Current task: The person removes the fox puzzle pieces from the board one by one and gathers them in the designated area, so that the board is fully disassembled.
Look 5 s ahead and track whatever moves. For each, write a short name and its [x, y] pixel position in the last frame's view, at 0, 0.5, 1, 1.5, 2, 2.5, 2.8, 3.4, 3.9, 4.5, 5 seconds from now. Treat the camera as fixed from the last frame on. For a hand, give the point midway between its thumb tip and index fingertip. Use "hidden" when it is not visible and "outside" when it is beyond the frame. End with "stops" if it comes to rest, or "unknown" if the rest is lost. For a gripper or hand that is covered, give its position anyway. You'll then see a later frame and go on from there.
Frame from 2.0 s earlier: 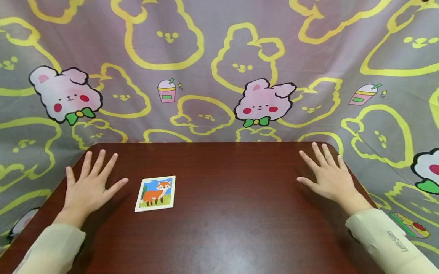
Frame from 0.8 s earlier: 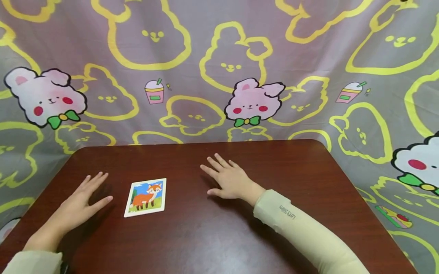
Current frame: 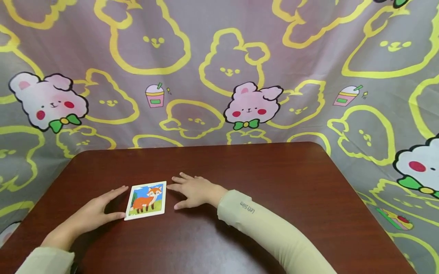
fox puzzle board: [146, 200] [146, 200] [150, 201] [161, 199] [170, 195] [183, 193] [191, 191] [206, 195] [212, 202] [215, 205] [215, 205]
left hand: [127, 202] [128, 203] [135, 204] [147, 203] [156, 200] [169, 196] [177, 194] [191, 199] [197, 205] [199, 204] [199, 201]
right hand: [169, 197] [166, 201] [169, 201] [177, 200] [185, 197] [198, 194] [206, 194] [221, 200] [229, 207] [230, 207] [210, 198]

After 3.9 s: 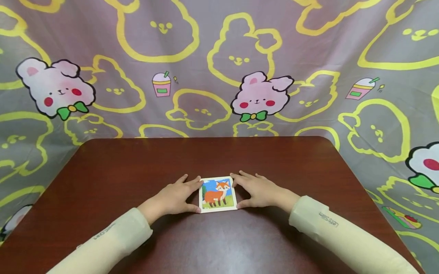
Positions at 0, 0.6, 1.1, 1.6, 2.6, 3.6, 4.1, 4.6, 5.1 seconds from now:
right hand: [234, 199] [235, 200] [215, 190] [210, 189] stops

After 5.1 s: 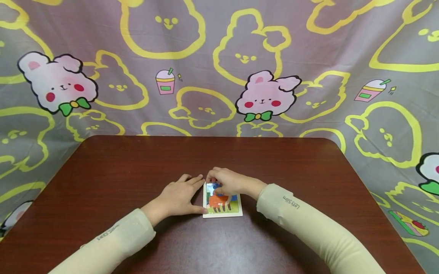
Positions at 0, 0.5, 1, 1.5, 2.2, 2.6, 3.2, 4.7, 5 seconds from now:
sky and treetop puzzle piece: [213, 187] [212, 187] [211, 187] [213, 186] [227, 181] [236, 178] [255, 178] [252, 181] [253, 183]
right hand: [209, 189] [209, 188] [207, 188] [211, 186] [225, 180] [235, 177] [253, 177] [250, 173] [238, 175]

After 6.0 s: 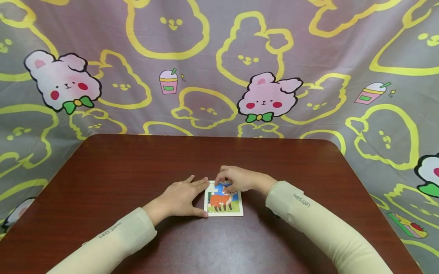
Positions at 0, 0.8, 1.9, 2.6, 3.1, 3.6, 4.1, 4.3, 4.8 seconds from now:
sky and fox ear puzzle piece: [222, 188] [221, 188] [221, 185] [231, 182] [243, 180] [256, 178] [266, 177] stops
right hand: [218, 190] [220, 191] [218, 187] [228, 182] [240, 180] [253, 178] [263, 177] stops

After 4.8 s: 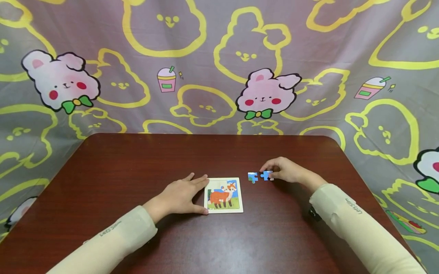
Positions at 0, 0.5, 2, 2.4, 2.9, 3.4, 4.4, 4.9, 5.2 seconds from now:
right hand: [265, 174] [265, 174] [228, 187] [228, 187] [229, 187] [229, 187] [226, 183] [228, 182] [232, 180]

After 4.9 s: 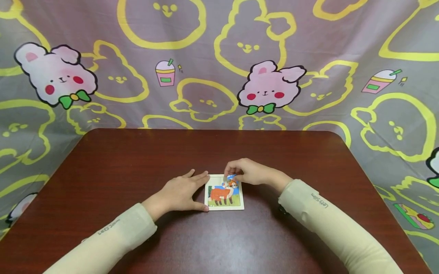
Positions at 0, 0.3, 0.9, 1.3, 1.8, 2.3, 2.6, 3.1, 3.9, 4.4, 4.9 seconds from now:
fox head puzzle piece: [233, 180] [238, 178] [249, 176] [260, 173] [274, 170] [284, 171] [286, 173] stops
right hand: [229, 179] [233, 178] [245, 174] [257, 171] [271, 167] [281, 168] [284, 170] [283, 170] [280, 167] [259, 172] [237, 180]

